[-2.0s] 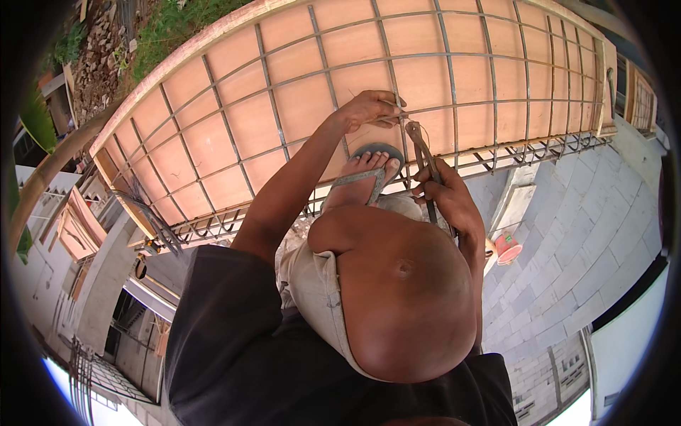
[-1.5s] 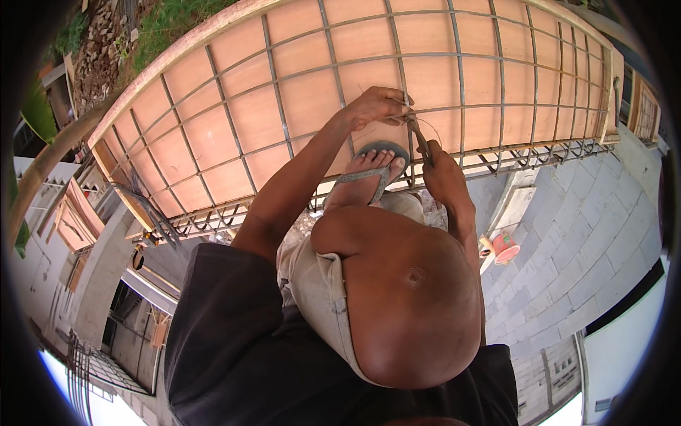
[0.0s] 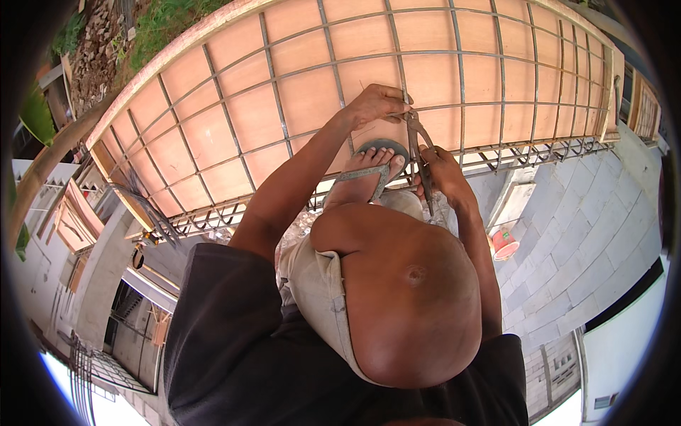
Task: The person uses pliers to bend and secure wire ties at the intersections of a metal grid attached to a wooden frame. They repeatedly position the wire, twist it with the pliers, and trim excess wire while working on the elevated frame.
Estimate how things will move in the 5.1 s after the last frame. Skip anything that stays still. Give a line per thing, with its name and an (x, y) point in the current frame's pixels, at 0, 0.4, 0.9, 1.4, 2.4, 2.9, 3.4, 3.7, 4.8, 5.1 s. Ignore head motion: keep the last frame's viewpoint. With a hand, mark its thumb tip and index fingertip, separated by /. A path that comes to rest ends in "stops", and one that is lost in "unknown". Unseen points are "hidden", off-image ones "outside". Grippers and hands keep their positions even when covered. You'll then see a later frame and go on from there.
long metal pliers: (420, 151) (422, 154) (432, 159) (428, 161) (445, 189) (504, 152) (512, 150) stops
thin tie wire: (409, 113) (412, 112) (479, 218) (479, 214) (435, 190) (418, 165) (476, 126) (470, 110) (460, 113) (449, 136)
left hand: (409, 108)/(411, 106) (411, 105)/(413, 103) (425, 151)/(449, 140) (419, 163)/(426, 157) (437, 185)/(439, 184) (419, 166)/(418, 164) (462, 110)/(455, 100) (438, 92)/(430, 88) (453, 108)/(459, 104) (449, 109)/(454, 106)
right hand: (424, 148)/(420, 162) (417, 147)/(414, 166) (432, 170)/(429, 178) (426, 172)/(423, 193) (415, 197)/(425, 172) (477, 158)/(502, 154) (486, 159)/(485, 146) (487, 139)/(483, 128) (463, 122)/(453, 116) (467, 102)/(465, 108)

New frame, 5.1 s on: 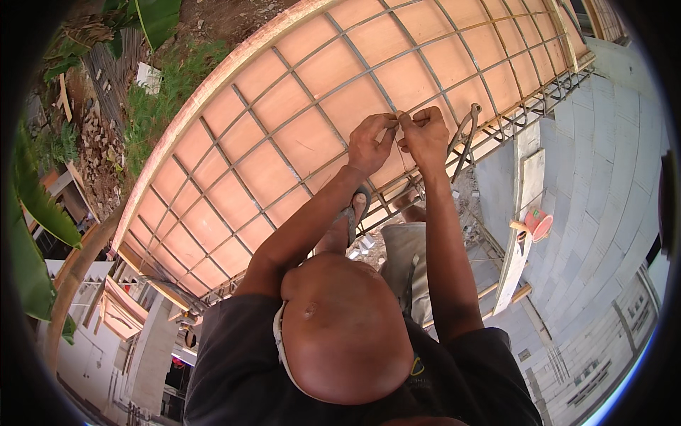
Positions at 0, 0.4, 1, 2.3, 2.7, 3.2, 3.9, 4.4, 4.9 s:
long metal pliers: (464, 138) (464, 138) (464, 138) (427, 153) (431, 148) (408, 157) (435, 141) (429, 170) (450, 156)
thin tie wire: (401, 154) (401, 122) (441, 147) (431, 126) (406, 120) (401, 118) (411, 145) hidden hidden
left hand: (391, 128)/(394, 123) (394, 125)/(397, 118) (388, 133)/(393, 113) (397, 131)/(408, 119) (397, 131)/(409, 120) (398, 130)/(409, 119) (400, 134)/(410, 121) (425, 161)/(437, 144) (445, 160)/(441, 150)
right hand: (402, 113)/(407, 119) (406, 125)/(407, 125) (404, 118)/(393, 129) (427, 171)/(428, 157) (433, 156)/(433, 149) (389, 168)/(405, 172) (443, 154)/(445, 147) (431, 165)/(427, 175) (449, 163)/(458, 164)

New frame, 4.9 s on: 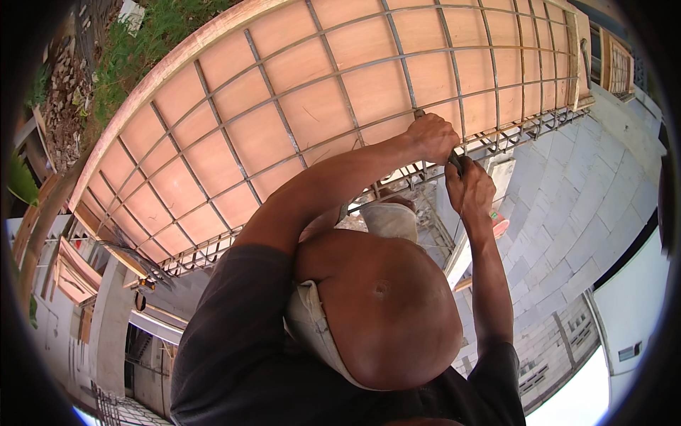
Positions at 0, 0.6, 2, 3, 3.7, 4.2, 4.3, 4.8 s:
long metal pliers: (452, 157) (423, 184) (411, 156) stops
thin tie wire: hidden (403, 164) (478, 115) (458, 98) (462, 104) (453, 130) (458, 167) (456, 97)
left hand: (444, 158)/(442, 148) (408, 174)/(407, 169) (458, 87)/(449, 73) (443, 94)/(440, 93) (455, 100)/(459, 96) (460, 99)/(461, 94) (465, 99)/(463, 95) (449, 99)/(448, 82)
right hand: (453, 165)/(459, 167) (423, 196)/(428, 180) (493, 146)/(489, 136) (471, 108)/(467, 104) (471, 109)/(460, 105) (462, 100)/(461, 101) (462, 99)/(462, 102) (463, 95)/(454, 99)

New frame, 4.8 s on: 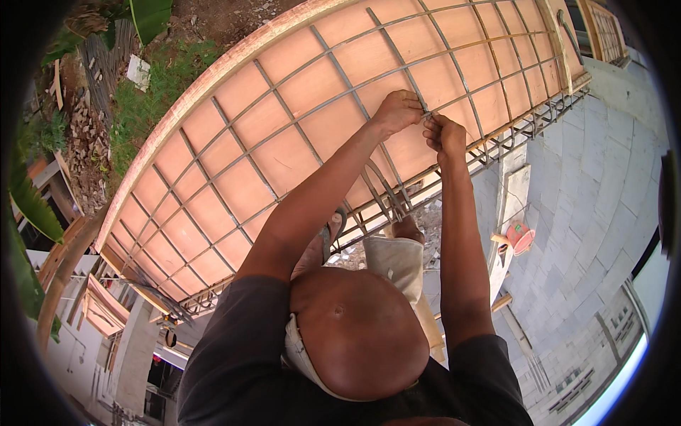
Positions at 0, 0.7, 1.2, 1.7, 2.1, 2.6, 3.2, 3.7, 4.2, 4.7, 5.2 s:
long metal pliers: (381, 189) (380, 188) (457, 148) (443, 152) (447, 143) (447, 154) (445, 153) (450, 149) (438, 155) (454, 149) (447, 151)
thin tie wire: (430, 116) (454, 118) (458, 118) (430, 113) (428, 146) (415, 153) (476, 120) (431, 115) (430, 115) (421, 150) (506, 153)
left hand: (421, 120)/(420, 103) (423, 124)/(428, 107) (426, 131)/(432, 109) (428, 132)/(432, 111) (428, 132)/(432, 110) (427, 132)/(432, 110) (425, 127)/(434, 108) stops
right hand: (436, 112)/(428, 119) (383, 198)/(390, 179) (463, 153)/(457, 143) (428, 151)/(436, 155) (447, 149)/(452, 152) (445, 132)/(446, 148) (437, 153)/(442, 154) (450, 137)/(450, 150) (421, 158)/(432, 159) (453, 140)/(452, 154) (440, 160)/(452, 153)

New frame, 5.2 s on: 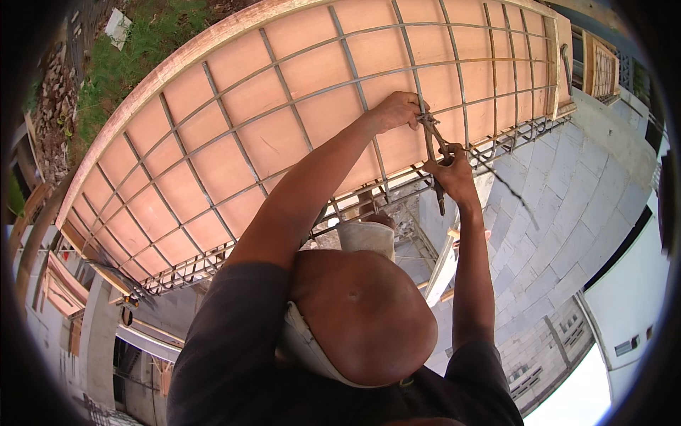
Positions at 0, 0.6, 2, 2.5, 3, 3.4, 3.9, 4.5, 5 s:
long metal pliers: (437, 157) (434, 157) (453, 151) (448, 156) (477, 139) (490, 117) (486, 114) (514, 138) (509, 132)
thin tie wire: (490, 167) (456, 129) (427, 130) (441, 147) (429, 240) (465, 380) (527, 387) (554, 151) (475, 119)
left hand: (416, 125)/(428, 111) (415, 130)/(427, 113) (429, 141)/(425, 132) (449, 143)/(448, 144) (584, 84)/(570, 56) unknown
right hand: (427, 163)/(439, 157) (435, 153)/(424, 165) (450, 160)/(461, 175) (446, 186)/(444, 177) (481, 161)/(485, 151) (484, 147)/(493, 134) (485, 140)/(486, 131) (541, 155)/(533, 140) (497, 140)/(489, 134)

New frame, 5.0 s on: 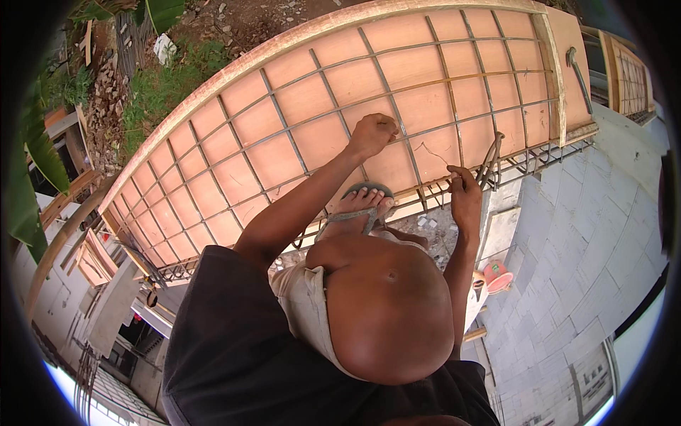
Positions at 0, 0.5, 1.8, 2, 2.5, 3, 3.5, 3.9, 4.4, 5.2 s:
long metal pliers: (490, 161) (490, 161) (490, 161) (490, 161) (490, 161) (490, 161) (490, 161) (490, 161) (490, 164) (430, 183)
thin tie wire: (432, 152) (422, 142) (407, 136) (407, 135) (409, 143) (415, 136) (414, 135) (412, 138) (446, 143) (442, 141)
left hand: (398, 122)/(395, 124) (406, 119)/(405, 127) (394, 133)/(392, 127) (403, 130)/(399, 125) (408, 141)/(407, 132) (407, 144)/(408, 139) (415, 138)/(412, 136) (397, 139)/(401, 119) (402, 144)/(408, 127) (405, 147)/(413, 129)
right hand: (457, 175)/(451, 168) (445, 153)/(439, 149) (423, 143)/(415, 145) (423, 144)/(416, 147) (410, 156)/(404, 151) (422, 138)/(424, 132) (413, 143)/(415, 145) (418, 136)/(406, 139) (478, 164)/(498, 164) (434, 202)/(425, 185)

